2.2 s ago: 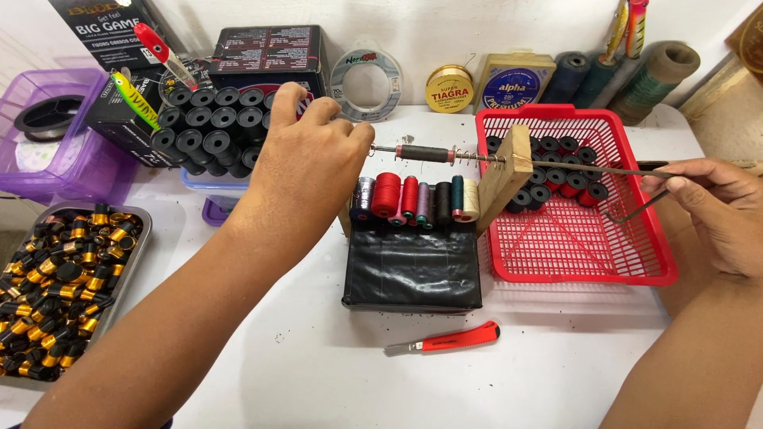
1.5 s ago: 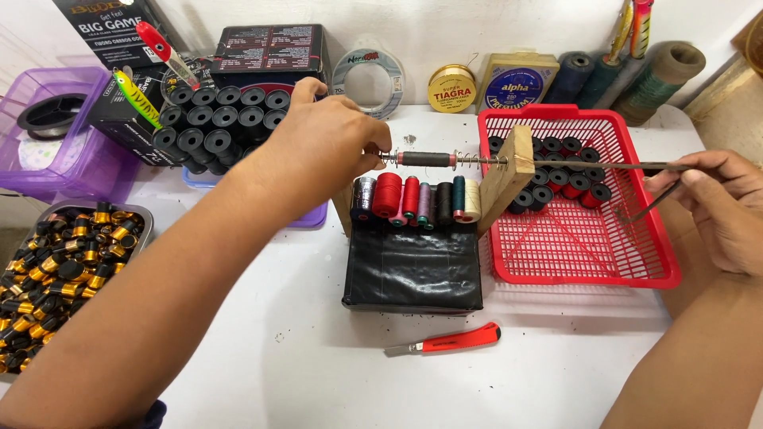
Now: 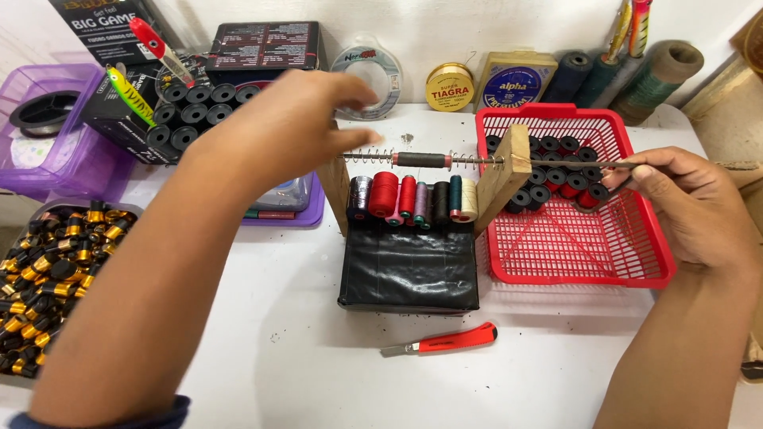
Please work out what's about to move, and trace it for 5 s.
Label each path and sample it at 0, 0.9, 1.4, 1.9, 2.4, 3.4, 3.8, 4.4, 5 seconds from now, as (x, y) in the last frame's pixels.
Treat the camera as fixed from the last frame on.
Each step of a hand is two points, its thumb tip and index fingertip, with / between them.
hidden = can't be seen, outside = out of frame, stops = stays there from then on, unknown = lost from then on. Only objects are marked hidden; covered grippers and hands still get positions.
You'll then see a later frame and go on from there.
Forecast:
metal crank rod with springs and thread bobbin: (471, 160) (435, 157) (430, 157) (445, 150) stops
left hand: (370, 138)/(368, 107) (306, 152)/(312, 134) (272, 137)/(285, 122) (22, 127)/(100, 117) (464, 335)/(459, 330) (400, 294)/(390, 305) (249, 153)/(232, 146) (248, 133)/(242, 131) (212, 132)/(202, 143)
right hand: (636, 170)/(619, 164) (571, 164)/(555, 156) (610, 149)/(591, 139) outside (654, 230)/(601, 230) (560, 247)/(545, 252) stops

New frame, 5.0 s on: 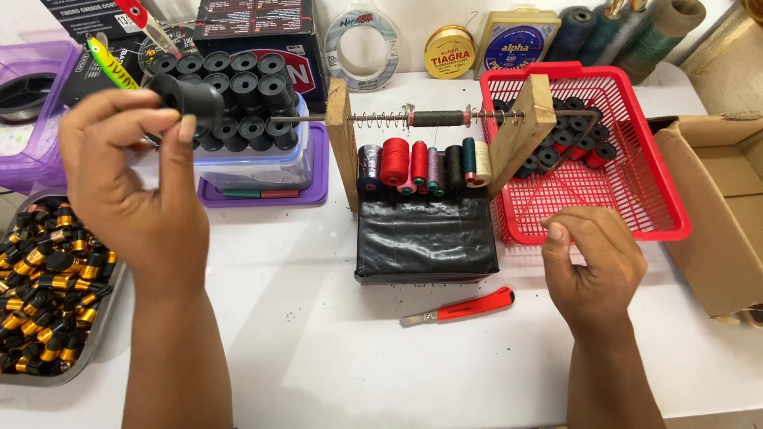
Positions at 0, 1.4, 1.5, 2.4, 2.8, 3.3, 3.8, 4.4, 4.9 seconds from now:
black plastic spool: (187, 102) (444, 283) (443, 283) (440, 293) (439, 290) (441, 286) (440, 288) (438, 294) (488, 246)
left hand: (182, 111)/(172, 124) (435, 286)/(436, 276) (435, 286)/(437, 278) (429, 284)/(432, 287) (426, 280)/(430, 287) (431, 283)/(437, 273) (434, 285)/(434, 278) (430, 286)/(431, 288) (421, 189)/(415, 170)
right hand: (559, 221)/(548, 228) (442, 297)/(440, 271) (443, 300)/(440, 273) (439, 308)/(443, 274) (434, 304)/(438, 272) (438, 300)/(441, 268) (438, 303)/(439, 272) (436, 310)/(439, 276) (478, 259)/(488, 231)

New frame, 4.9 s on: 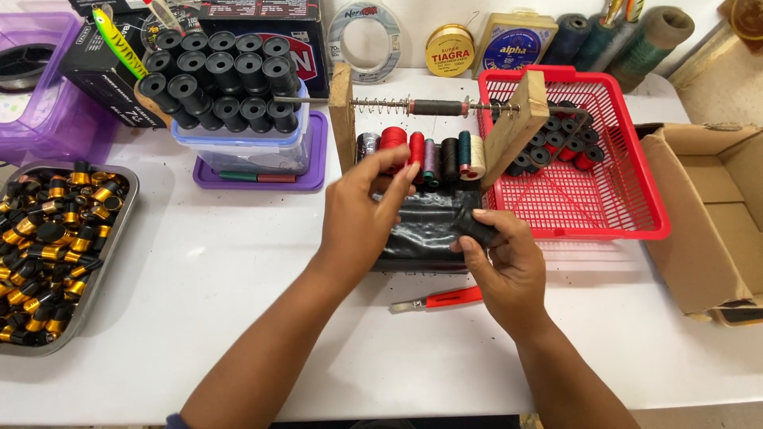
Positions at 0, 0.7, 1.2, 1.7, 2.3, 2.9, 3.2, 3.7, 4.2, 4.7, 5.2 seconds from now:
black plastic spool: (477, 228) (464, 227) (438, 231) (416, 240) (417, 243) (421, 242) (431, 245) (439, 243) (434, 242) (484, 216) (469, 211)
left hand: (416, 172)/(411, 155) (444, 176)/(445, 183) (432, 252)/(427, 255) (420, 258)/(415, 257) (420, 261)/(415, 263) (418, 259)/(415, 257) (406, 248)/(406, 245) (428, 258)/(427, 254) (426, 263)/(426, 255) (386, 209)/(390, 197) (425, 176)/(438, 162)
right hand: (467, 244)/(477, 217) (456, 235)/(464, 210) (445, 249)/(443, 223) (431, 261)/(422, 244) (429, 264)/(423, 246) (430, 263)/(425, 247) (436, 262)/(435, 243) (440, 260)/(439, 238) (438, 263)/(441, 239) (484, 230)/(493, 211) (475, 227)/(472, 207)

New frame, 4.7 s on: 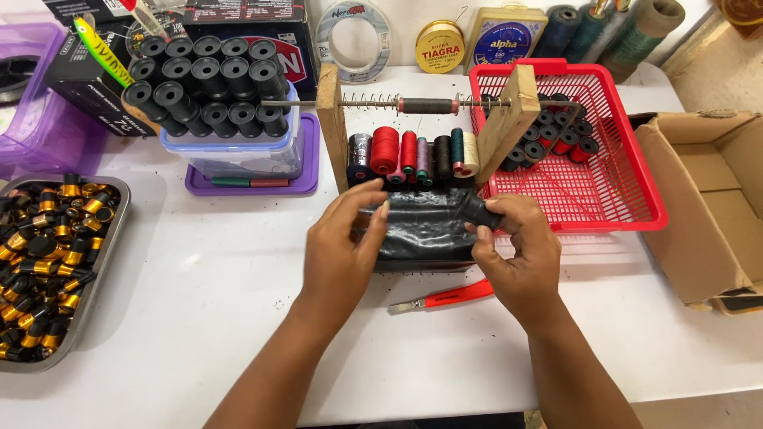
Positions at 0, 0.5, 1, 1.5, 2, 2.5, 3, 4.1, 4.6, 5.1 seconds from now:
black plastic spool: (482, 213) (466, 209) (456, 223) (441, 238) (427, 242) (427, 241) (433, 242) (432, 244) (430, 248) (436, 278)
left hand: (382, 210)/(385, 198) (420, 175)/(433, 161) (426, 217)/(444, 203) (415, 243)/(436, 226) (413, 233)/(432, 215) (410, 235)/(429, 216) (418, 238)/(437, 219) (422, 216)/(438, 198) (418, 180)/(425, 158) (414, 219)/(436, 177)
right hand: (482, 228)/(490, 208) (472, 225)/(469, 205) (463, 224)/(454, 203) (444, 239)/(426, 223) (433, 244)/(418, 223) (429, 247)/(423, 229) (423, 249)/(427, 231) (431, 261)/(439, 234) (434, 266)/(439, 238) (439, 299)/(446, 268)

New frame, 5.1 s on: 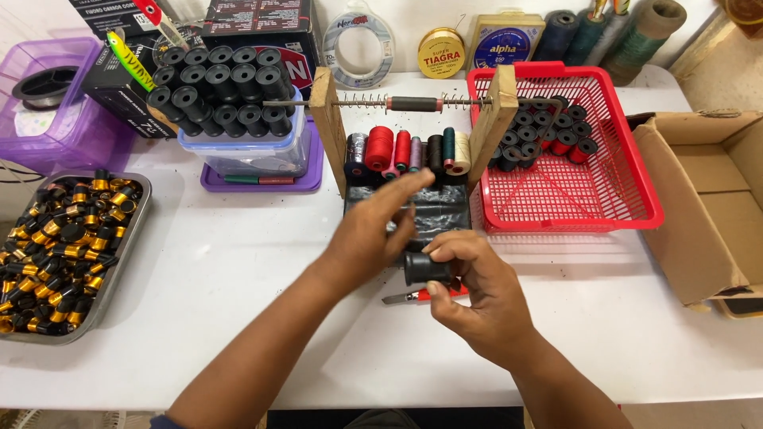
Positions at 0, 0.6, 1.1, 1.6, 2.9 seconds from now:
black plastic spool: (427, 268) (453, 230) (429, 240) (415, 263) (429, 251)
left hand: (411, 215)/(431, 174) (438, 292)/(444, 263) (410, 260)/(418, 259) (412, 231)/(414, 233) (396, 256)/(411, 251)
right hand: (430, 288)/(436, 258) (457, 246)/(464, 222) (429, 256)/(432, 231) (418, 283)/(425, 258) (427, 264)/(430, 239)

